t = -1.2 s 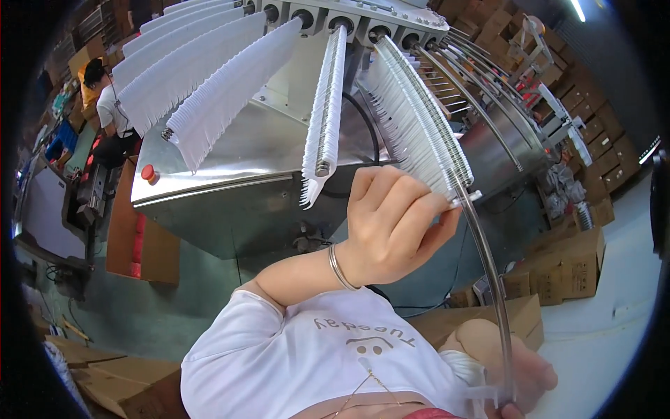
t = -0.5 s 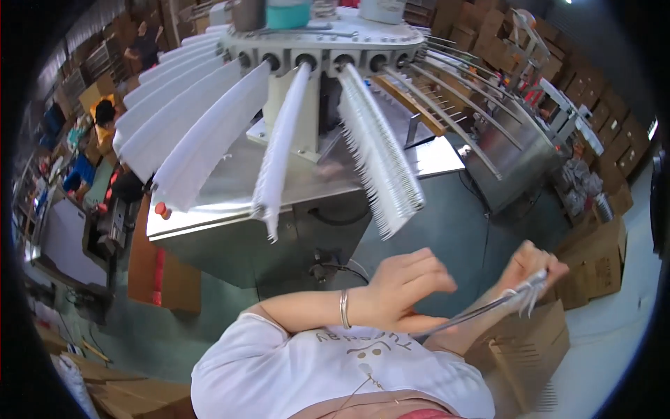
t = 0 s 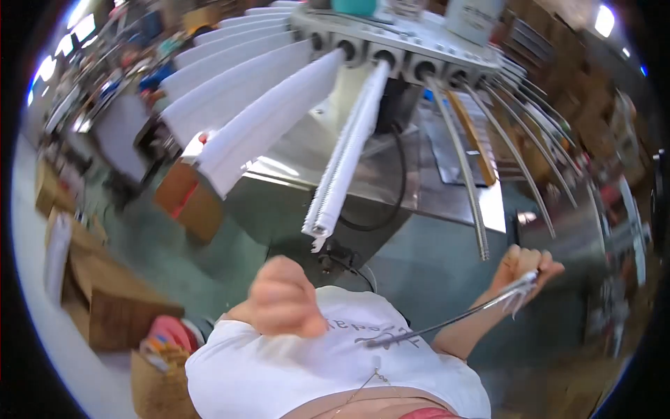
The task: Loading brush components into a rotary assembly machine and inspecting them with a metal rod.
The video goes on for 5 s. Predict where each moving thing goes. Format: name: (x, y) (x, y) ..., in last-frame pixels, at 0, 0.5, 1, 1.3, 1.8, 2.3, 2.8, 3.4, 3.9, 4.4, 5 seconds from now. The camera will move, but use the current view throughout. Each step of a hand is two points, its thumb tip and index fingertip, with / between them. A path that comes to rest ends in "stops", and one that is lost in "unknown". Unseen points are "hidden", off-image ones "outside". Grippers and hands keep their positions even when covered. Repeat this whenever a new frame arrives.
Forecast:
metal rod: (461, 317) (466, 273) (474, 259) (475, 270) (489, 254) (495, 257) (510, 266) (557, 194) (513, 144) (506, 133) (504, 125)
small white plastic pick: (317, 244) (323, 228) (383, 261) (447, 282) hidden hidden hidden hidden hidden hidden hidden
left hand: (342, 321)/(321, 304) (328, 238)/(305, 239) (367, 273)/(355, 283) (433, 297)/(427, 299) (550, 276)/(553, 240) (551, 262)/(552, 250) (538, 226)/(538, 212) (543, 167)/(543, 161) (483, 167)/(466, 160) (459, 132)/(451, 128) (449, 127)/(442, 123)
right hand: (562, 268)/(542, 272) (565, 257)/(545, 258) (566, 287)/(547, 286) (562, 285)/(544, 284) (557, 228)/(547, 220) (547, 223)/(533, 224) (542, 197)/(525, 202) (569, 227)/(562, 217) (553, 166)/(543, 170) (527, 137)/(524, 141) (537, 131)/(530, 136)

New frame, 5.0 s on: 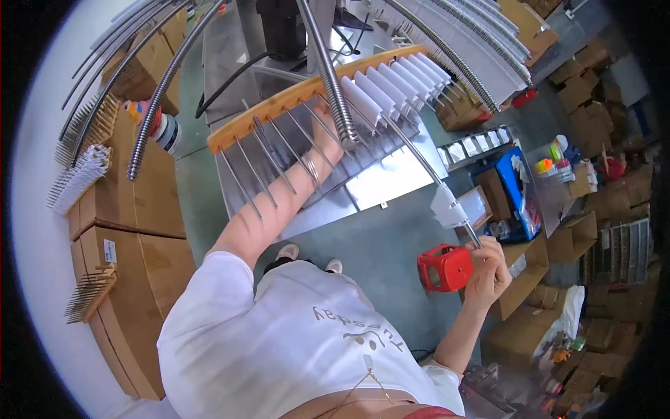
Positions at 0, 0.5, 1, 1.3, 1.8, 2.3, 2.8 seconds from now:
metal rod: (435, 178) (443, 177) (416, 137) (445, 172) (429, 282) (318, 320) (314, 331)
stack of white plastic picks: (361, 102) (443, 184) (420, 144) (447, 175) (441, 291) (311, 326) (305, 335)
left hand: (336, 96)/(342, 91) (410, 160)/(416, 154) (352, 89)/(361, 86) (385, 124)/(390, 125) (459, 205)/(456, 214) (381, 262)/(379, 270) (268, 318)/(264, 306)
right hand: (490, 259)/(474, 253) (500, 253)/(483, 246) (473, 187)/(459, 193) (508, 238)/(489, 236) (377, 355)/(389, 353) (393, 279)/(390, 270) (374, 282)/(362, 286)

